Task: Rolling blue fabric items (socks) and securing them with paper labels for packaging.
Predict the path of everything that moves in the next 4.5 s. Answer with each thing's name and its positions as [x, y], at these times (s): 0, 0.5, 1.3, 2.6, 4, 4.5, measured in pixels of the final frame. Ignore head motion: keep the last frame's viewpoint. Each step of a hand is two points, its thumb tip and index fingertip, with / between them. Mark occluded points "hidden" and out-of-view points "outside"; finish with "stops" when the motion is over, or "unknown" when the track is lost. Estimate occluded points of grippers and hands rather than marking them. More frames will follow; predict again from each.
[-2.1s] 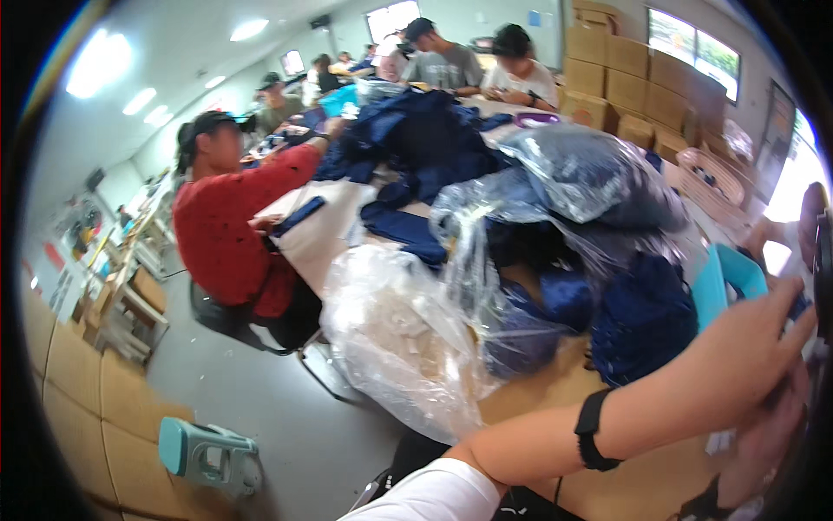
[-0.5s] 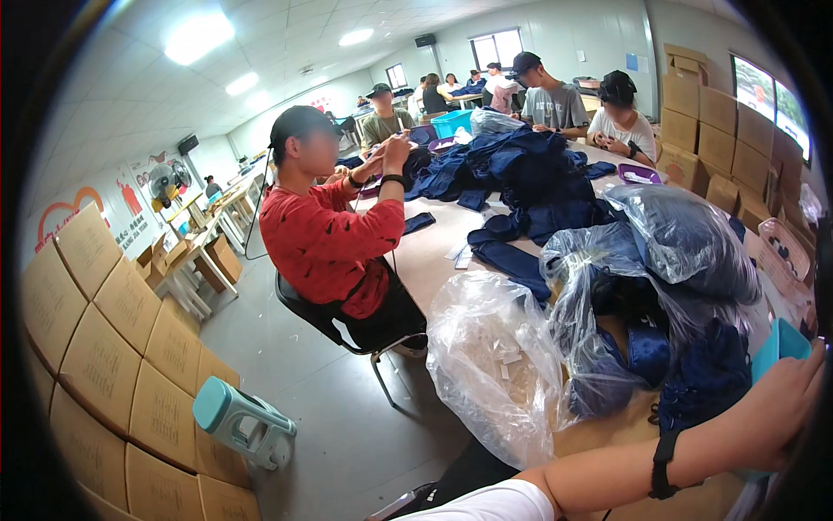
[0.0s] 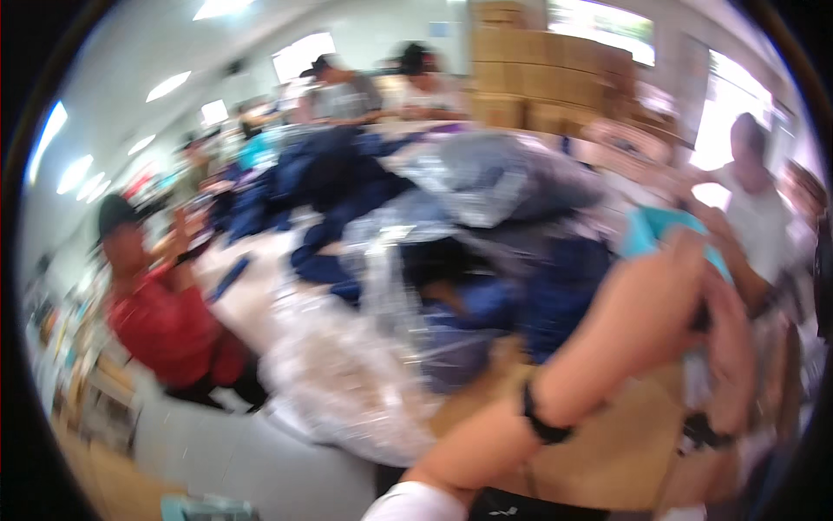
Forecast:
navy blue sock: hidden hidden hidden [622, 295] [754, 359] [609, 462]
rolled navy socks with white paper band: [700, 317] [671, 259] stops
left hand: [683, 332]/[686, 250] [686, 336]/[688, 246] outside outside [705, 344]/[741, 302] [614, 407]/[617, 405]
right hand: [704, 281]/[695, 264] [741, 275]/[734, 258] [599, 323]/[602, 305] [684, 264]/[664, 271] [770, 347]/[783, 307] [621, 500]/[644, 468]

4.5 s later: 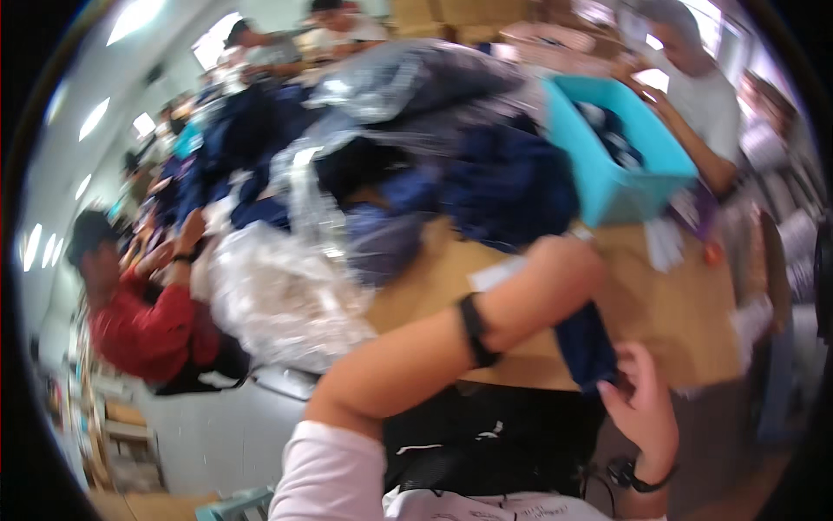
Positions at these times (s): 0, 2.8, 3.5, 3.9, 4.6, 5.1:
navy blue sock: [586, 345] [571, 295] stops
navy blue sock: hidden [464, 349] [615, 345] [572, 366] [551, 335] [555, 326]
left hand: [572, 281]/[576, 279] [449, 360]/[481, 331] [570, 435]/[623, 350] [574, 393]/[600, 320] [541, 334]/[549, 283] [520, 331]/[526, 283]
right hand: [608, 386]/[625, 347] [672, 347]/[660, 336] [612, 383]/[604, 358] [589, 399]/[582, 359] [597, 393]/[599, 356] [629, 368]/[625, 340]

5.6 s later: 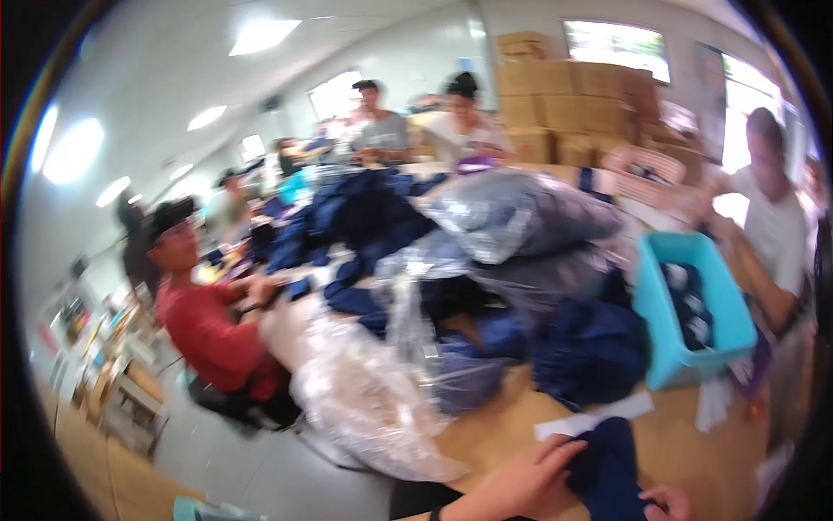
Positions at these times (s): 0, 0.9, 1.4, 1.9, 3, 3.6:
navy blue sock: [601, 479] [582, 474] [600, 464] [604, 447] [606, 448] [611, 451]
left hand: [568, 475]/[585, 441] [547, 473]/[560, 440] [572, 474]/[581, 433] [571, 469]/[585, 435] [578, 475]/[587, 433] [574, 471]/[586, 426]
right hand: [645, 508]/[642, 494] [617, 506]/[607, 498] [649, 503]/[644, 494] [654, 496]/[648, 488] stops

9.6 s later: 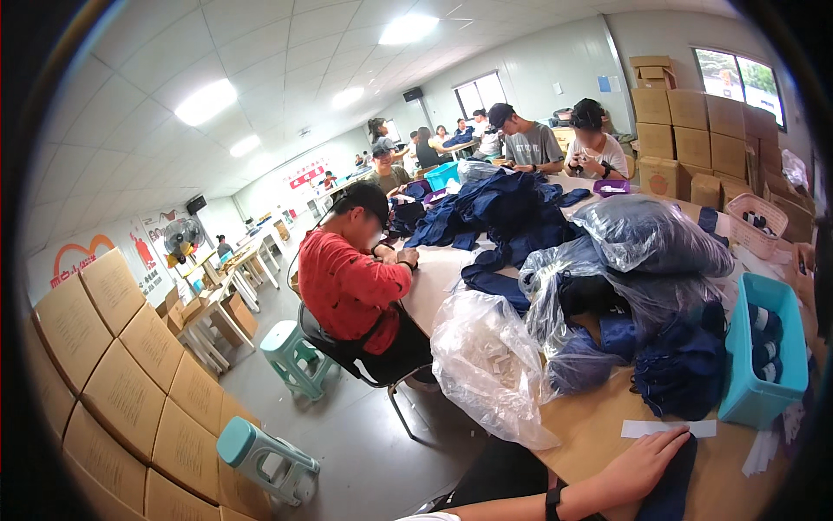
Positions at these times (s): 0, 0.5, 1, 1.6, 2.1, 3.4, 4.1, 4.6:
left hand: [661, 464]/[684, 430] [665, 464]/[683, 430] [668, 466]/[685, 427] [669, 466]/[679, 433] [668, 465]/[679, 432] [660, 471]/[682, 442] outside/[664, 505] outside/[637, 518]

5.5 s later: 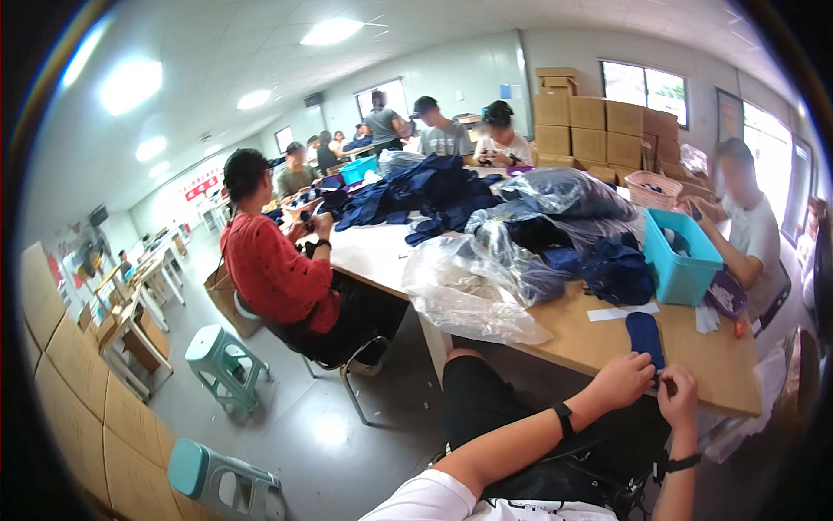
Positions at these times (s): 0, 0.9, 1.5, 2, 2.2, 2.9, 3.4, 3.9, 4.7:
navy blue sock: [644, 343] [652, 340] [644, 333] [642, 331] [643, 331] [640, 324] [639, 321] [641, 314] [643, 314]
left hand: [650, 384]/[646, 377] [655, 373]/[649, 368] [644, 365]/[645, 357] [645, 345]/[638, 346] [642, 345]/[639, 342] [643, 338]/[633, 339] [639, 332]/[637, 332] [636, 322]/[630, 323] [631, 308]/[624, 312]
right hand: [664, 379]/[668, 376] [668, 366]/[671, 363] [651, 354]/[655, 356] [652, 354]/[656, 355] [651, 346]/[655, 350] [648, 343]/[649, 342] [645, 333]/[647, 331] [642, 320]/[644, 323] [639, 315]/[640, 309]

